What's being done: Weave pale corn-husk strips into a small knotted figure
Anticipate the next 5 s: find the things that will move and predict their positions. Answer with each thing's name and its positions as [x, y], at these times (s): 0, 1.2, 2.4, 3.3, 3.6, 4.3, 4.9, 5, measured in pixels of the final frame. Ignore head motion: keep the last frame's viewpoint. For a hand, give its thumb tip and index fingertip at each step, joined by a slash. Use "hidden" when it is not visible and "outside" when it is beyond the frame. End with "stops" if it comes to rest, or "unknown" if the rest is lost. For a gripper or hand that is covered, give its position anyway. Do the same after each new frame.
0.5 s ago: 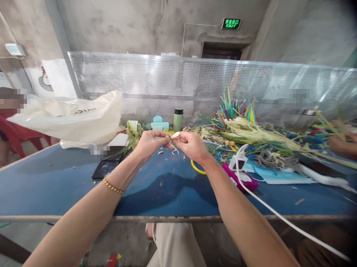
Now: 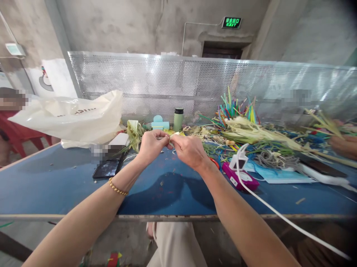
knotted pale corn-husk figure: [171, 139] [173, 140] [172, 140] [170, 147] [172, 149] [168, 151] stops
left hand: [170, 139]/[171, 139] [173, 139]/[171, 138] [171, 140]/[172, 141] [169, 149]/[172, 151] [172, 151]/[173, 153] [167, 155]/[169, 158] [168, 151]/[169, 155] [168, 151]/[169, 155]
right hand: [174, 141]/[172, 146] [170, 145]/[174, 148] [172, 137]/[172, 147] [171, 141]/[171, 144] [172, 141]/[172, 144] [171, 141]/[168, 140] [177, 144]/[170, 141] [176, 146]/[170, 144]

